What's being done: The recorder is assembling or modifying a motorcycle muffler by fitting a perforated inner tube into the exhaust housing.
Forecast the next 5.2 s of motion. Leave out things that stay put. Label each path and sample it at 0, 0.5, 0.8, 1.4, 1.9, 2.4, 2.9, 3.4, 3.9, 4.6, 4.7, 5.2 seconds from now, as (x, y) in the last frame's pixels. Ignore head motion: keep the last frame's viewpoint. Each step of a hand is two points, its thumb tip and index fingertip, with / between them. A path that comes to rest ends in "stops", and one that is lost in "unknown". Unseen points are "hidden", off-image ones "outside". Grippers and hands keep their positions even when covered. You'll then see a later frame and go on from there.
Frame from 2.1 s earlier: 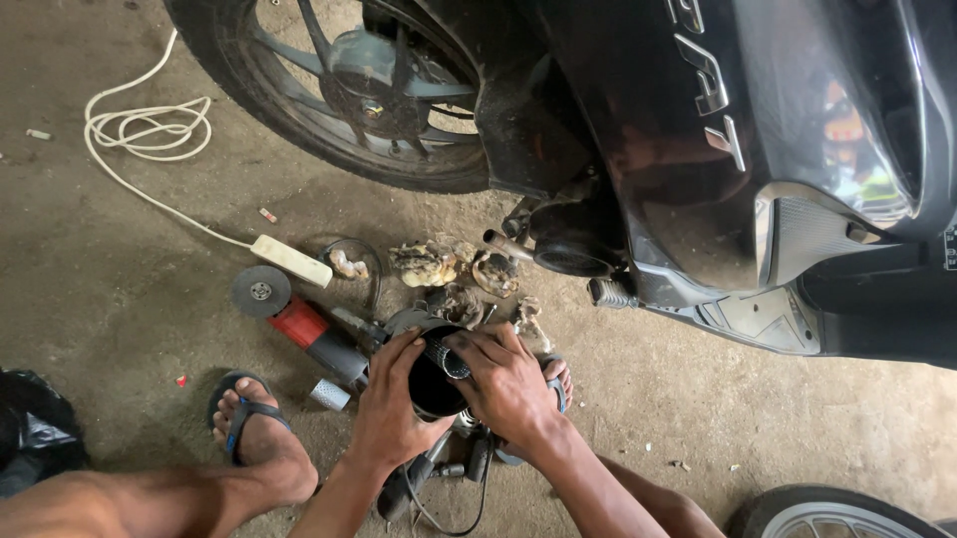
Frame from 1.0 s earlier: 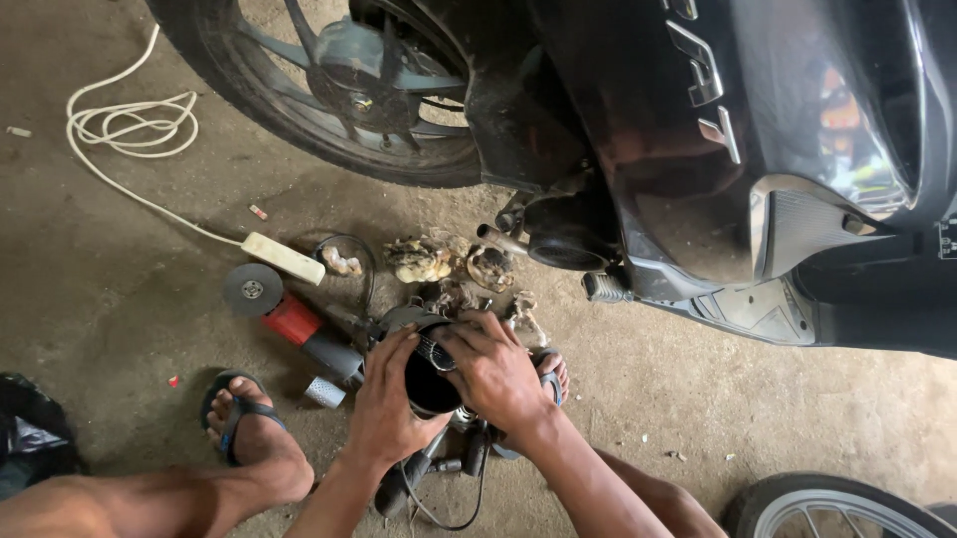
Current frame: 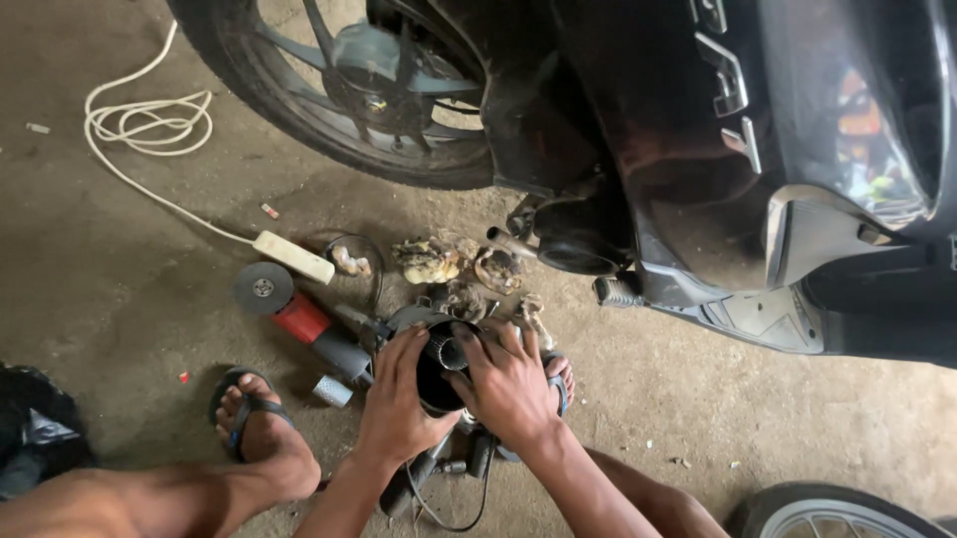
dark metal muffler housing: (440, 369) (446, 361) (448, 365) (453, 362) (449, 359) (449, 360) (449, 338) (452, 332) (434, 343) (424, 357) (416, 349) (339, 288)
perforated silver tube: (452, 354) (441, 363) (440, 366) (439, 362) (437, 362) (439, 359) (434, 349) (436, 344) (433, 344) (445, 346) (458, 345) (604, 312)
left hand: (459, 397)/(424, 335) (451, 405)/(422, 334) (452, 405)/(426, 339) (454, 397)/(424, 345) (451, 399)/(427, 347) (457, 394)/(419, 341) (454, 385)/(404, 322) (455, 382)/(402, 320) (443, 388)/(403, 318) (451, 380)/(406, 319) (449, 380)/(398, 316) (333, 304)/(241, 285)
right hand: (454, 377)/(461, 326) (441, 383)/(452, 344) (439, 388)/(453, 345) (465, 354)/(475, 343) (455, 367)/(462, 360) (489, 340)/(488, 340) (466, 418)/(483, 382) (477, 383)/(489, 369) (429, 371)/(435, 318) (432, 369)/(460, 330) (445, 380)/(472, 325) (774, 397)/(778, 363)

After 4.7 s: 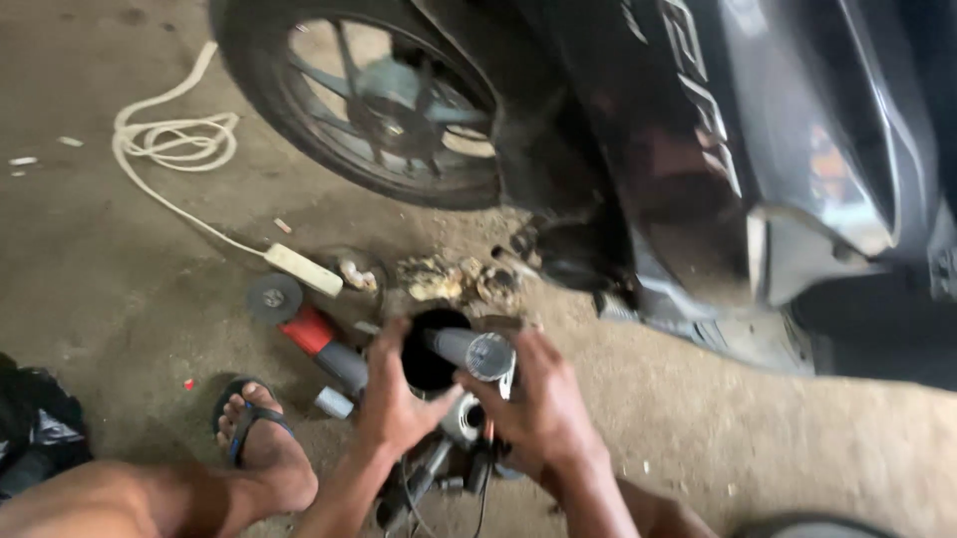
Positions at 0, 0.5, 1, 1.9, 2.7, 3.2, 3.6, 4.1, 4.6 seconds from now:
dark metal muffler housing: (437, 350) (366, 292) (321, 259) (352, 262) stops
perforated silver tube: (471, 351) (611, 320) (540, 337) (434, 331) (387, 280) (373, 263) (313, 244) (312, 260) (314, 261)
round silver muffler end cap: (465, 418) (465, 418) (465, 418) (465, 418) (464, 418) (477, 364) (566, 351) (605, 323) (612, 328)
left hand: (458, 388)/(413, 324) (350, 311)/(265, 291) (250, 286)/(241, 291) (345, 343)/(342, 342) (359, 248)/(368, 274) (363, 231)/(374, 255) (348, 244)/(343, 240) (388, 286)/(333, 238) (384, 287)/(338, 237)
right hand: (458, 384)/(485, 333) (769, 400)/(772, 368) (668, 387)/(650, 369) (533, 360)/(518, 357) (453, 445)/(475, 391) (473, 380)/(492, 350) (604, 367)/(558, 331) (606, 369)/(563, 284) (601, 378)/(569, 292)

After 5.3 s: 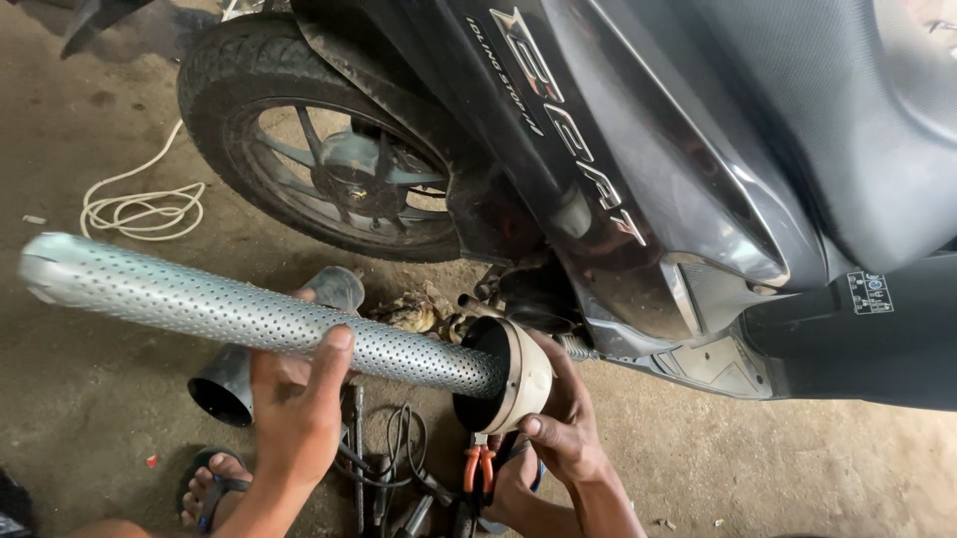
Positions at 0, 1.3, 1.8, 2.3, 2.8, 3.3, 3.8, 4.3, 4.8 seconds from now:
perforated silver tube: (269, 320) (299, 314) (321, 320) (318, 339) (276, 317) (263, 321) (238, 302) (239, 300) (238, 283)
round silver muffler end cap: (502, 375) (429, 459) (419, 449) stops
orange-handled pliers: (478, 459) (478, 459) (483, 437) (419, 400) (432, 487) (426, 492) (417, 501) (397, 476) (379, 471)
left hand: (339, 344)/(311, 300) (286, 304)/(302, 312) (290, 300)/(314, 294) (291, 297)/(332, 307) (236, 285)/(284, 269) (241, 287)/(263, 275) (241, 284)/(270, 262) (323, 322)/(323, 329) (346, 324)/(338, 326)
right hand: (520, 429)/(518, 335) (423, 470)/(441, 445) (475, 447)/(476, 450) (457, 427)/(453, 392) (491, 462)/(462, 455) (461, 476)/(418, 473) (445, 486)/(425, 487) (453, 514)/(442, 470) (440, 517)/(438, 431)

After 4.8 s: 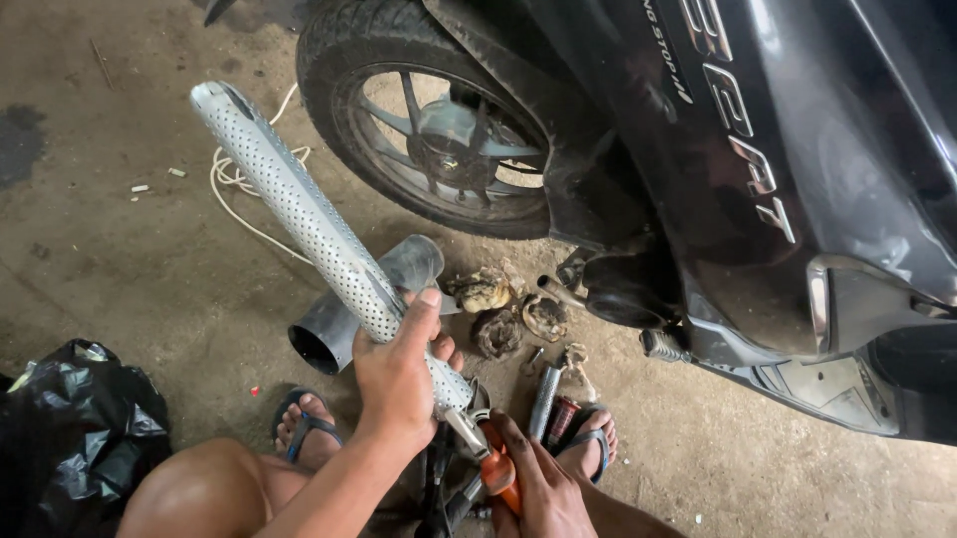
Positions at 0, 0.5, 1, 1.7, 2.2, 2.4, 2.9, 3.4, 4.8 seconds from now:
perforated silver tube: (332, 250) (338, 245) (323, 229) (336, 221) (314, 241) (342, 248) (341, 229) (354, 221) (368, 235)
left hand: (428, 301)/(419, 302) (433, 310)/(425, 304) (437, 305)/(419, 299) (447, 315)/(426, 304) (412, 295)/(408, 294) (413, 295)/(415, 295) (434, 305)/(432, 298) stops
right hand: (499, 507)/(505, 421) (503, 516)/(490, 440) (508, 494)/(501, 418) (503, 495)/(491, 433) (492, 525)/(482, 458) (497, 537)/(492, 477) (503, 537)/(497, 478) (481, 522)/(475, 462) (491, 517)/(497, 459)

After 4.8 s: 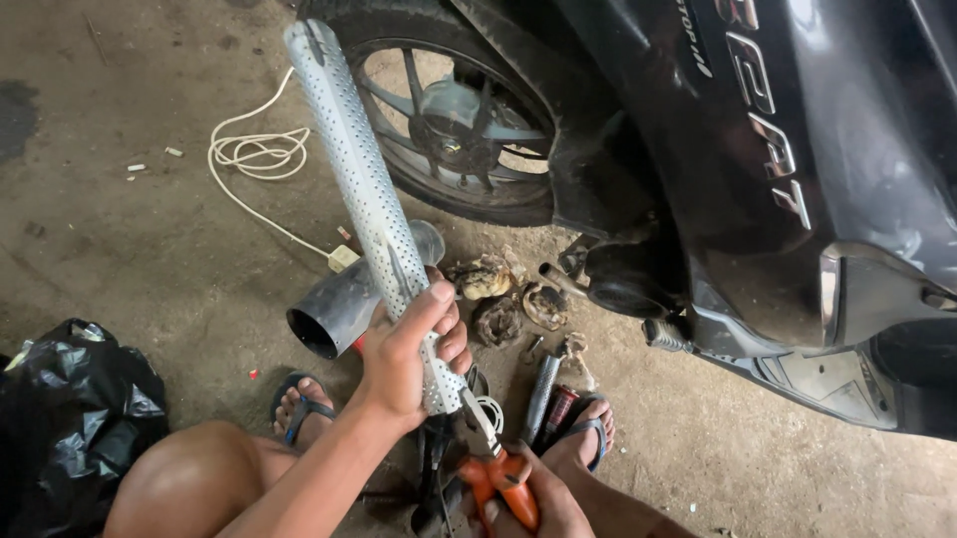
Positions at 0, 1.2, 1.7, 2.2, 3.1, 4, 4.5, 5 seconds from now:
perforated silver tube: (375, 218) (365, 206) (378, 221) (399, 270) (371, 238) (366, 218) (370, 230) (379, 227)
orange-handled pliers: (492, 466) (494, 451) (490, 441) (501, 432) (488, 446) (492, 446) (493, 464) (498, 461)
left hand: (445, 296)/(442, 293) (460, 290)/(442, 280) (453, 282)/(451, 284) (410, 270)/(425, 279) (444, 288)/(426, 276) (452, 292)/(458, 293) (463, 304)/(463, 311) (466, 307)/(471, 312)
right hand: (492, 506)/(498, 449) (490, 508)/(484, 440) (497, 484)/(484, 431) (500, 485)/(506, 416) (494, 483)/(494, 415) (506, 493)/(501, 412) (509, 497)/(492, 423) (509, 496)/(494, 428)

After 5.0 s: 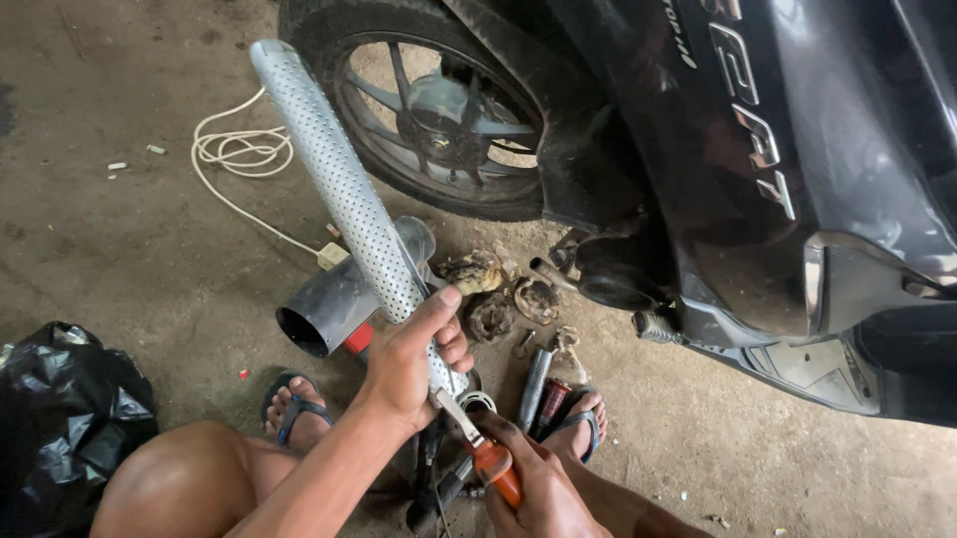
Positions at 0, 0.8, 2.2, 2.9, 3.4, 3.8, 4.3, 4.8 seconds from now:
perforated silver tube: (360, 221) (358, 222) (386, 243) (393, 215) (343, 237) (355, 258) (379, 253) (391, 239)
orange-handled pliers: (487, 454) (482, 440) (477, 453) (474, 447) (461, 460) (443, 470) stops
left hand: (451, 301)/(457, 306) (449, 294)/(446, 299) (442, 297)/(442, 295) (445, 297)/(448, 300) (384, 269)/(401, 276) (357, 262)/(390, 276) (404, 293)/(419, 296) (419, 298)/(430, 297)
right hand: (498, 490)/(483, 422) (494, 480)/(489, 420) (481, 504)/(483, 435) (474, 486)/(476, 424) (463, 508)/(457, 437) (471, 448)/(450, 460) (462, 529)/(450, 453) (460, 518)/(443, 455)

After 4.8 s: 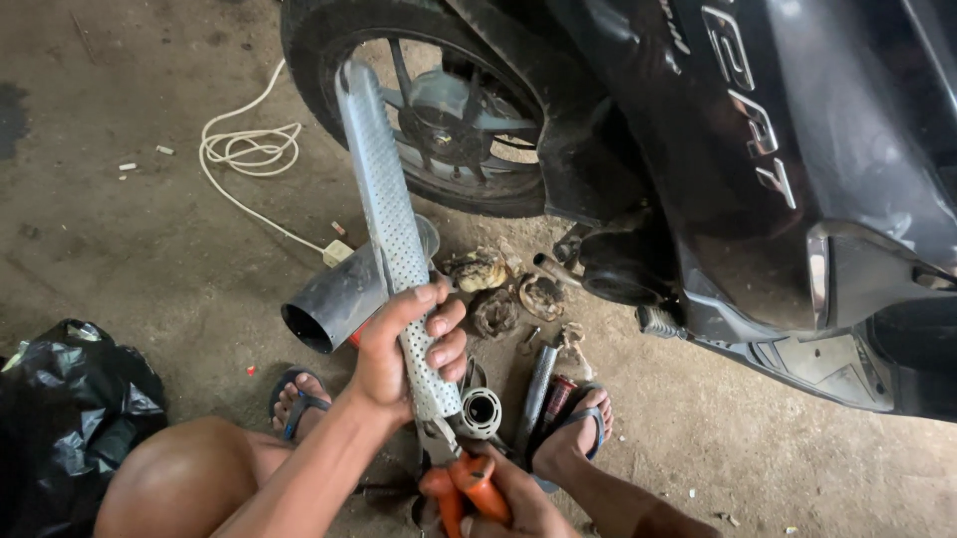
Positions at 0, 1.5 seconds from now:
perforated silver tube: (398, 242) (413, 259)
left hand: (426, 300)/(436, 300) (427, 277)/(449, 275)
right hand: (469, 519)/(452, 457) (487, 437)/(459, 442)

